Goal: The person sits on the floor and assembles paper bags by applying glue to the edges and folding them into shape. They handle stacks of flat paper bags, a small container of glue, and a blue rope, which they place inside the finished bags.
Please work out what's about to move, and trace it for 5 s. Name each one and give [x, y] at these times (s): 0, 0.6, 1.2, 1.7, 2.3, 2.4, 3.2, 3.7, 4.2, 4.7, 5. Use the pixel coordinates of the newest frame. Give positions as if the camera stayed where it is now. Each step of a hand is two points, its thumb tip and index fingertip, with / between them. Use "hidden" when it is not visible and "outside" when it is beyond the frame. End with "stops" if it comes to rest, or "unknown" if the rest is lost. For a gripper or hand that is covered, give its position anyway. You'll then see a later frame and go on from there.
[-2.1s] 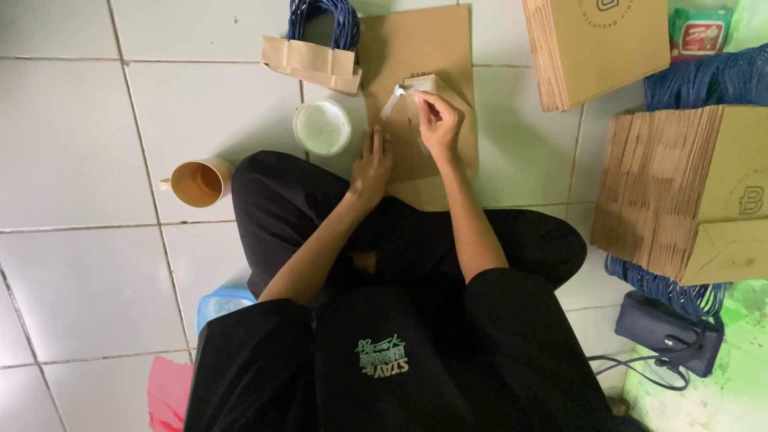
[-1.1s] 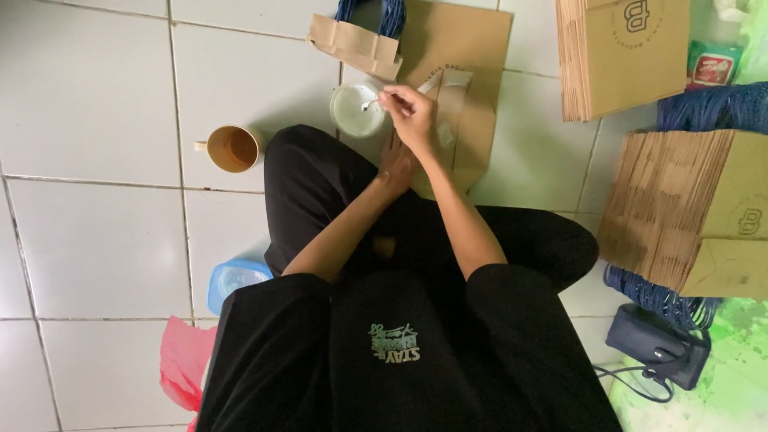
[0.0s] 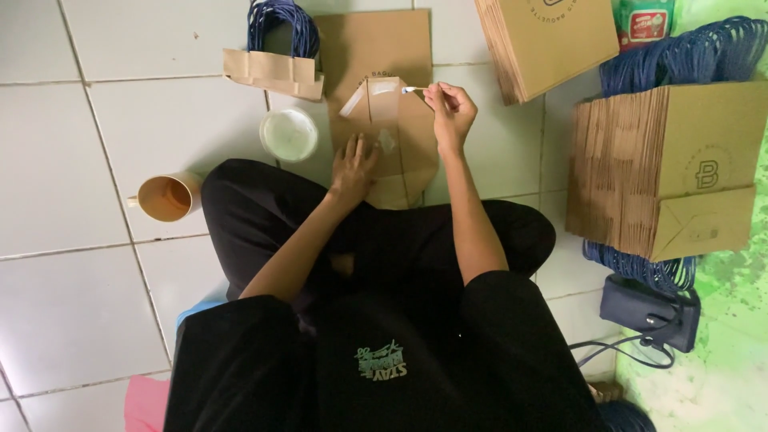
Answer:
small glue brush: [415, 89] [425, 91] [419, 88] [437, 97] [309, 128] [306, 129] [385, 110] [422, 132] [420, 135] [411, 143] [432, 127]
brown paper bag with logo: [380, 98] [382, 95] [381, 95] [385, 89] [395, 74] stops
left hand: [372, 184]/[377, 147] [374, 181]/[379, 145] [376, 178]/[379, 143] [376, 175]/[380, 140] [379, 142]/[378, 118] [380, 140]/[376, 115] [386, 134]/[388, 122] [398, 158]/[408, 124] [398, 158]/[408, 120] stops
right hand: [433, 85]/[437, 83] [441, 87]/[444, 85] [432, 83]/[434, 84] [455, 92]/[455, 89] [307, 125]/[303, 121] [306, 127]/[301, 125] [406, 99]/[406, 97] [430, 122]/[432, 119] [424, 124]/[424, 127] [413, 131]/[414, 133] [440, 121]/[436, 123]

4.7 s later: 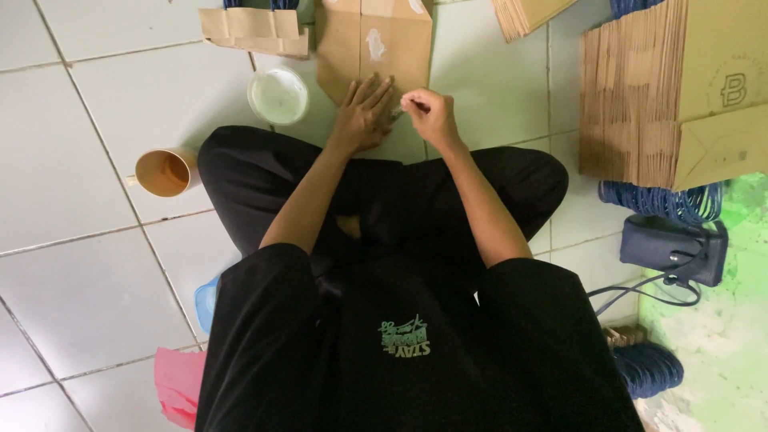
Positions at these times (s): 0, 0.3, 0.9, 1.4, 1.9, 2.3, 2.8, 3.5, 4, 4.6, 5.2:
small glue brush: [400, 113] [419, 92] [428, 75] [319, 93] [312, 93] [367, 62] [430, 94] [416, 91] [405, 86] [400, 82] [350, 77]
brown paper bag with logo: [376, 44] [375, 43] [376, 39] [405, 31] [415, 28] [424, 15] [421, 33] [423, 31] [422, 29] stops
left hand: [389, 127]/[395, 86] [387, 130]/[394, 85] [371, 104]/[361, 72] [367, 109]/[375, 92] [387, 107]/[384, 75] [408, 121]/[406, 83] [407, 141]/[407, 100] [405, 141]/[411, 101] [405, 139]/[407, 108] [406, 137]/[406, 109] [407, 131]/[400, 114]
right hand: [400, 99]/[402, 101] [427, 84]/[424, 88] [449, 65]/[450, 62] [322, 84]/[328, 78] [311, 83]/[313, 81] [391, 43]/[391, 44] [441, 80]/[443, 86] [419, 73]/[429, 88] [406, 69]/[417, 83] [402, 65]/[411, 78] [362, 61]/[364, 68]

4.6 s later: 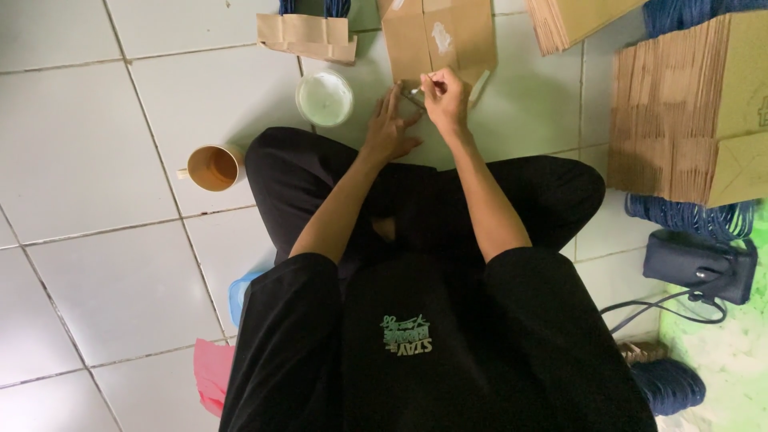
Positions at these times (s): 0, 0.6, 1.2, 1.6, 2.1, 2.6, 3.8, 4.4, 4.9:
small glue brush: [419, 89] [372, 82] [328, 90] [373, 77] [452, 108] [433, 110] [432, 111] [457, 100] [458, 98]
brown paper bag with logo: [440, 37] [437, 36] [433, 33] [430, 31] [421, 47] stops
left hand: [420, 143]/[422, 115] [421, 137]/[415, 121] [411, 123]/[406, 88] [417, 134]/[405, 95] [420, 122]/[399, 84] [419, 120]/[397, 88] [412, 118]/[397, 90] stops
right hand: [421, 73]/[429, 85] [384, 67]/[385, 73] [327, 85]/[335, 88] [390, 62]/[391, 60] [464, 94]/[466, 93] [438, 99]/[438, 105] [437, 104]/[437, 108] [469, 94]/[467, 98] [468, 89]/[465, 99]

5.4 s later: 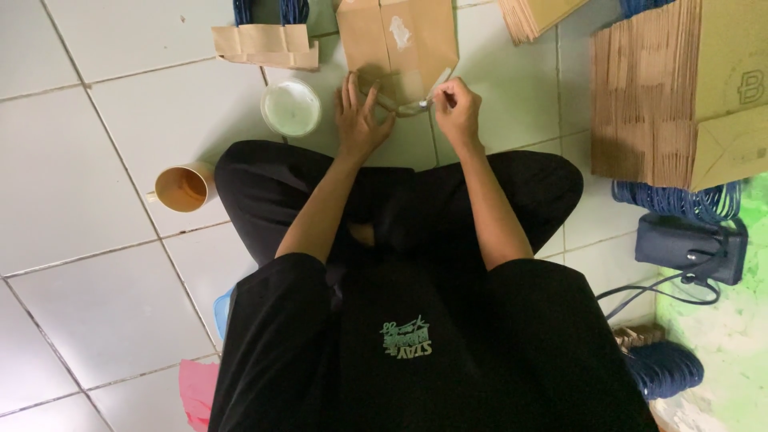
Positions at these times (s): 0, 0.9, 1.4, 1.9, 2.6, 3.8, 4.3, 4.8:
small glue brush: [428, 101] [400, 104] [412, 106] [421, 107] [262, 125] [199, 152] stops
brown paper bag with logo: [398, 38] [395, 40] [395, 39] [396, 37] [382, 34] [354, 50] [348, 46] [353, 38]
left hand: [395, 111]/[379, 82] [391, 113]/[375, 83] [391, 113]/[375, 84] [389, 112]/[375, 87] [376, 128]/[364, 103] [337, 129]/[320, 82] [324, 95]/[321, 77] [350, 93]/[331, 71]
right hand: [435, 88]/[439, 98] [405, 96]/[407, 104] [423, 91]/[424, 100] [435, 84]/[436, 91] [304, 103]/[312, 87] [355, 100]/[320, 85] [403, 59]/[390, 53] [372, 85]/[373, 62]

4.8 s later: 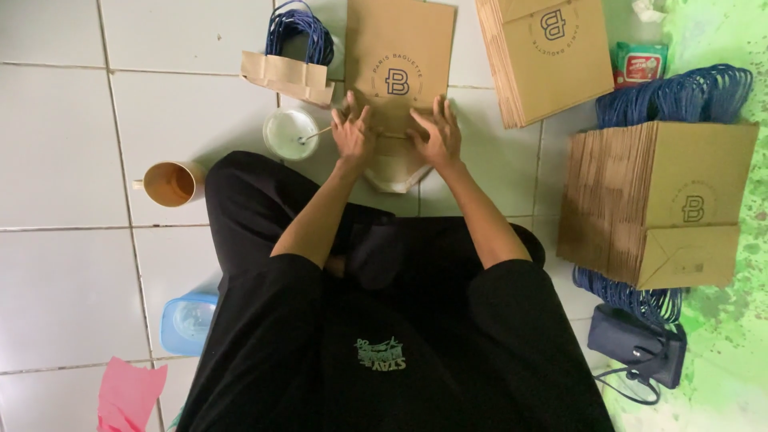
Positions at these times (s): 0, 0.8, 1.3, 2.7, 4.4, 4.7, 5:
small glue brush: [316, 133] [316, 133] [288, 118] [401, 131] [312, 119] [306, 111] [306, 111]
brown paper bag with logo: [397, 86] [405, 81] [403, 79] [413, 99] [406, 96] stops
left hand: [382, 131]/[370, 109] [379, 145]/[388, 126] [379, 131]/[377, 101] [390, 133]/[398, 124] [328, 123]/[332, 121] [384, 131]/[388, 118] [395, 135]/[386, 114]
right hand: [405, 128]/[410, 110] [405, 135]/[405, 119] [318, 116]/[324, 105] [424, 129]/[425, 128] [364, 117]/[369, 111] [380, 121]/[391, 107] [453, 169]/[445, 156]

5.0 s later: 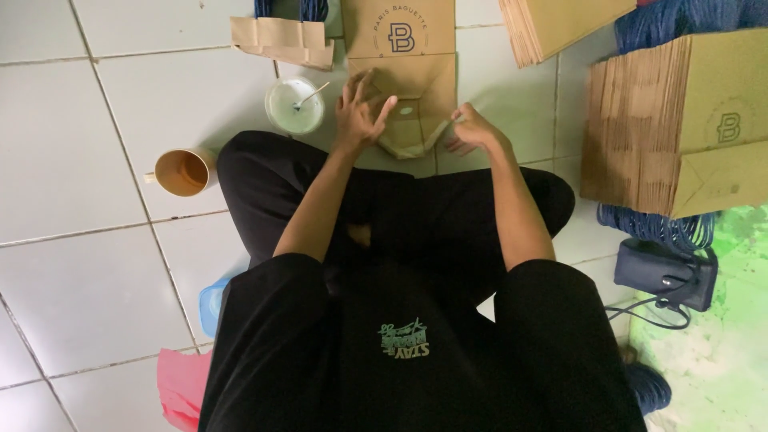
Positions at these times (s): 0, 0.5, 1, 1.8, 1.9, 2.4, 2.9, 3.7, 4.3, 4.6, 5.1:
brown paper bag with logo: [402, 54] [396, 44] [395, 40] [385, 35] [386, 34] [379, 28] [379, 26] [364, 17] [359, 16] [355, 10] [362, 10]
left hand: [394, 102]/[381, 79] [379, 123]/[365, 68] [352, 122]/[365, 88] [352, 124]/[361, 93] [359, 121]/[362, 93] [363, 127]/[365, 86] [360, 99]/[368, 81] [353, 98]/[365, 70] [352, 99]/[363, 71] [347, 61]/[348, 59] [350, 96]/[357, 73]
right hand: [461, 132]/[450, 118] [426, 113]/[421, 94] [372, 119]/[390, 92] [367, 108]/[385, 88] [363, 107]/[384, 84] [369, 97]/[361, 76] [403, 99]/[397, 76] [402, 114]/[403, 90] [388, 101]/[375, 67] [402, 104]/[405, 84] [391, 94]/[385, 66]

